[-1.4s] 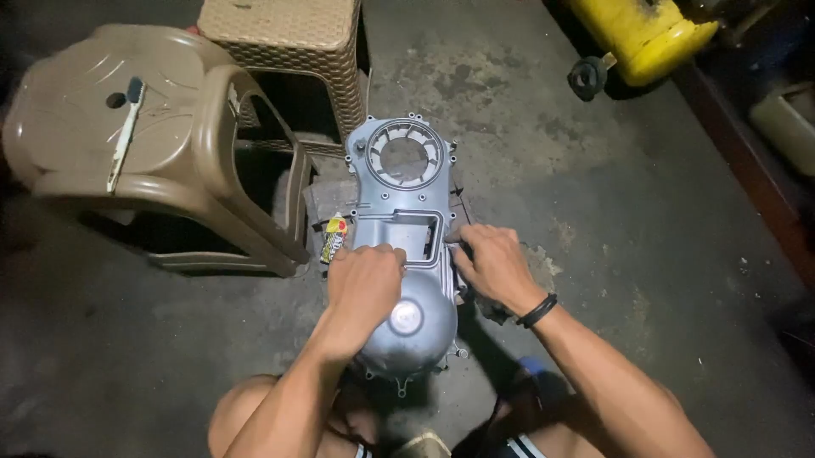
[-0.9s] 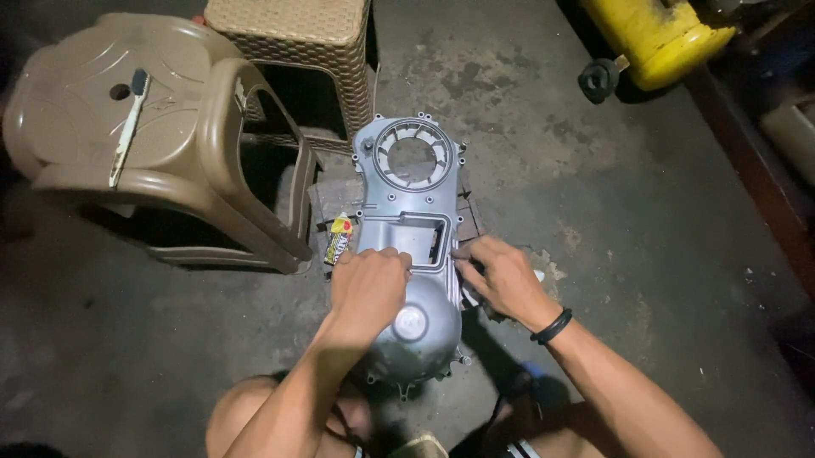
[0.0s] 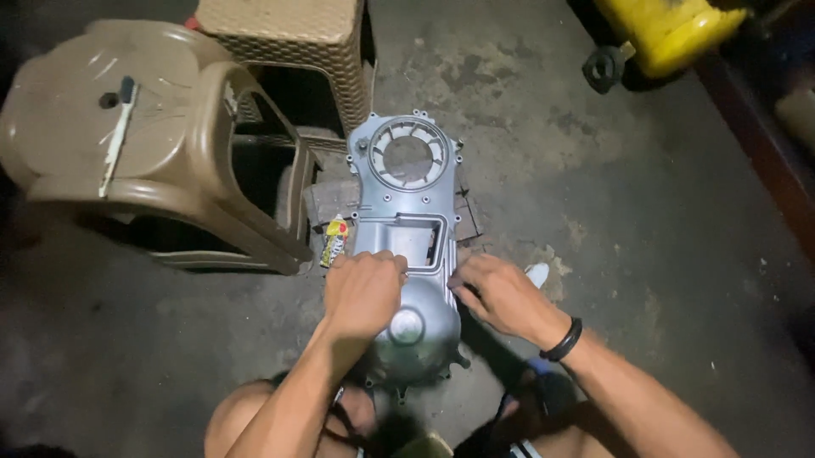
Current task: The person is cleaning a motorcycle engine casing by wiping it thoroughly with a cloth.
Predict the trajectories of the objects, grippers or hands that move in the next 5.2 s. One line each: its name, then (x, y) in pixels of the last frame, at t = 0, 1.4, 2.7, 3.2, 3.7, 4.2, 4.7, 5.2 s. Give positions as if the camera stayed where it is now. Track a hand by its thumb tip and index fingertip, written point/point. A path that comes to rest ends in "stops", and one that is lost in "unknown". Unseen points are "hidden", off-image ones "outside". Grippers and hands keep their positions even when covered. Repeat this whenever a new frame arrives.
dirty grey-white cloth: (532, 276) (494, 284) (525, 275) (517, 268) (515, 268) (489, 285) (526, 284) (483, 284)
right hand: (458, 289)/(462, 291) (457, 251)/(459, 250) (450, 266)/(453, 264) (454, 264)/(456, 262) (453, 282)/(455, 281) (453, 240)/(456, 236) (456, 292)/(457, 290) (456, 232)/(461, 229)

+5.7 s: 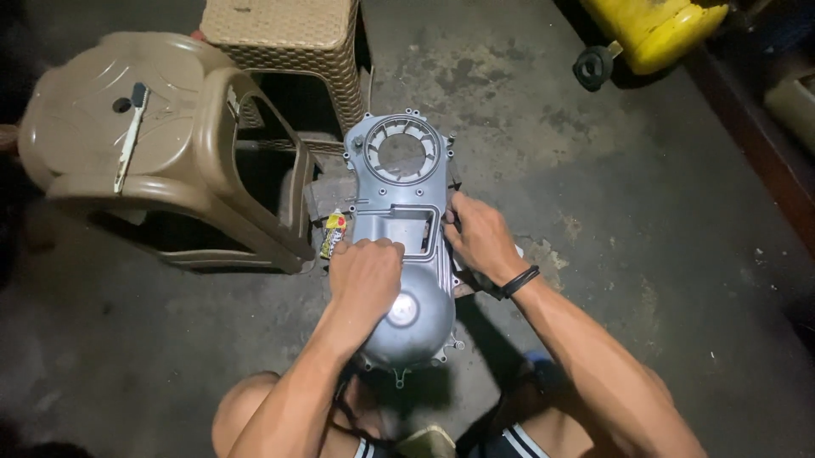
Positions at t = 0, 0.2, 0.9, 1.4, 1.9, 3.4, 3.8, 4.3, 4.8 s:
dirty grey-white cloth: (476, 272) (476, 272) (477, 274) (479, 275) (477, 277) (513, 275) (520, 276) (528, 272) (526, 296)
right hand: (449, 223)/(453, 221) (452, 217)/(454, 214) (450, 232)/(458, 220) (451, 218)/(457, 210) (448, 244)/(450, 228) (452, 285)/(457, 285) (453, 251)/(453, 247) (460, 239)/(460, 231) (457, 291)/(460, 284)

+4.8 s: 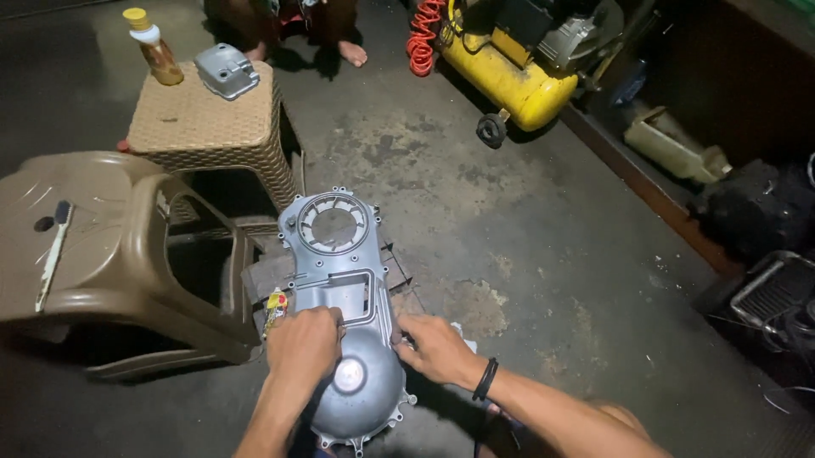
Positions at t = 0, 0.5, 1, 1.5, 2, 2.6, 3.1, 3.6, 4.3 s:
dirty grey-white cloth: (463, 338) (463, 333) (410, 329) (425, 323) (425, 316) (402, 328) (408, 339) stops
right hand: (401, 347)/(402, 339) (399, 334)/(400, 328) (389, 294)/(387, 292) (388, 282)/(386, 278) (393, 278)/(390, 269) (393, 331)/(392, 329) (400, 345)/(408, 343) (395, 314)/(396, 310) (392, 306)/(398, 301)

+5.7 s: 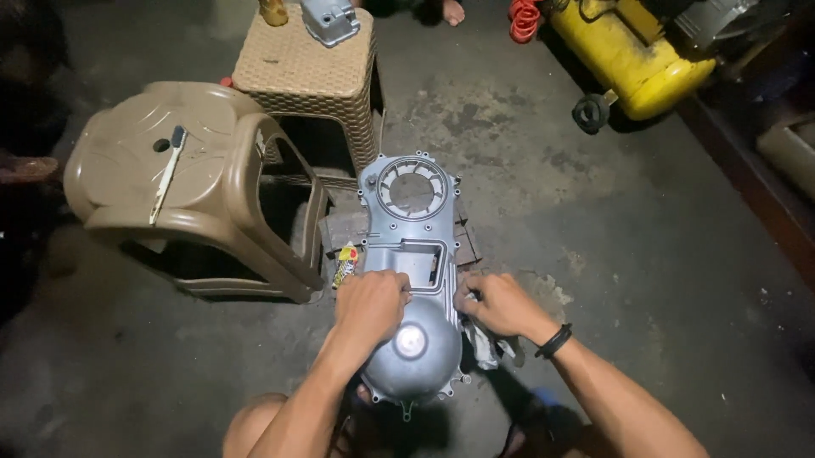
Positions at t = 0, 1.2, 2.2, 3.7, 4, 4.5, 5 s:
dirty grey-white cloth: (486, 341) (475, 348) (472, 329) (488, 309) (477, 314) (483, 316) (512, 303)
left hand: (403, 294)/(401, 298) (401, 292)/(401, 295) (374, 297)/(373, 285) (412, 295)/(411, 287) (442, 284)/(440, 268) (446, 285)/(442, 285) (336, 259)/(323, 250)
right hand: (462, 305)/(463, 303) (455, 317)/(457, 316) (449, 296)/(446, 295) (480, 263)/(470, 262) (470, 269)/(463, 265) (470, 290)/(468, 277) (502, 265)/(503, 257)

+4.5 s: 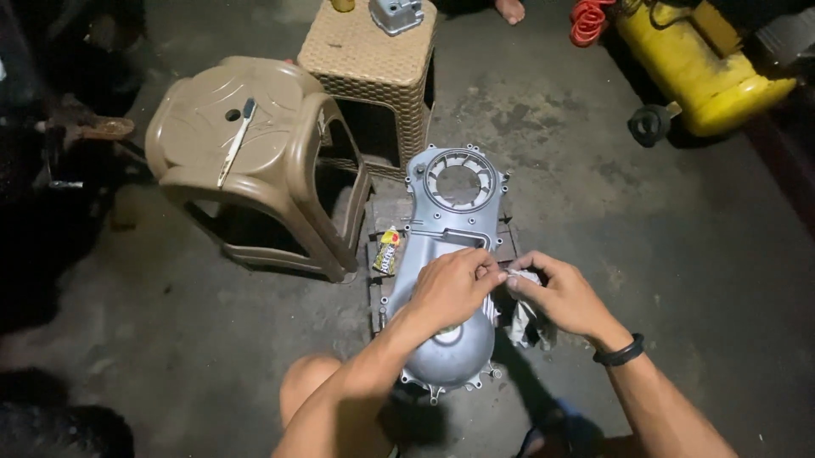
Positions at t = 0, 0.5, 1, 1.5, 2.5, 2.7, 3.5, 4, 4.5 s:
dirty grey-white cloth: (527, 314) (558, 306) (554, 305) (565, 312) (558, 296) (556, 295) (548, 309) (554, 315) (552, 338)
yellow polish tube: (387, 251) (387, 251) (394, 238) (496, 251) (535, 255) (530, 254) (392, 238) stops
left hand: (496, 277)/(490, 278) (384, 241)/(372, 232) (384, 254)/(372, 246) (496, 261)/(490, 237) (524, 282)/(523, 243) (525, 283)/(519, 243) (396, 256)/(377, 240) (390, 253)/(377, 239) (394, 247)/(373, 239)
right hand: (516, 287)/(515, 275) (552, 267)/(553, 259) (552, 258)/(549, 255) (554, 264)/(539, 260) (546, 257)/(545, 240) (544, 254)/(543, 239) (533, 262)/(528, 230) (532, 267)/(528, 235) (519, 294)/(516, 261)

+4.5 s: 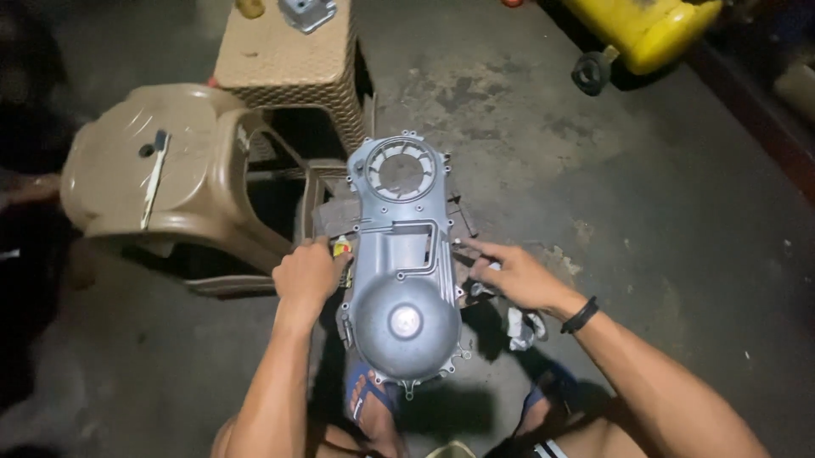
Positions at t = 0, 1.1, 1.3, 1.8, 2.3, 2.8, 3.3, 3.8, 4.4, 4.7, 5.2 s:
dirty grey-white cloth: (514, 316) (501, 334) (505, 346) (543, 317) (558, 289) (545, 289) (534, 289) (530, 295) (540, 329) (533, 306) (533, 304)
left hand: (345, 257)/(325, 252) (401, 272)/(400, 274) (400, 273)/(399, 276) stops
right hand: (473, 278)/(466, 245) (460, 286)/(449, 256) (464, 297)/(452, 266) (465, 315)/(453, 282) (476, 279)/(458, 253) (461, 297)/(473, 293) (457, 286)/(470, 287) (455, 288)/(471, 302) (457, 323)/(479, 337) (461, 302)/(474, 317) (459, 296)/(476, 316)

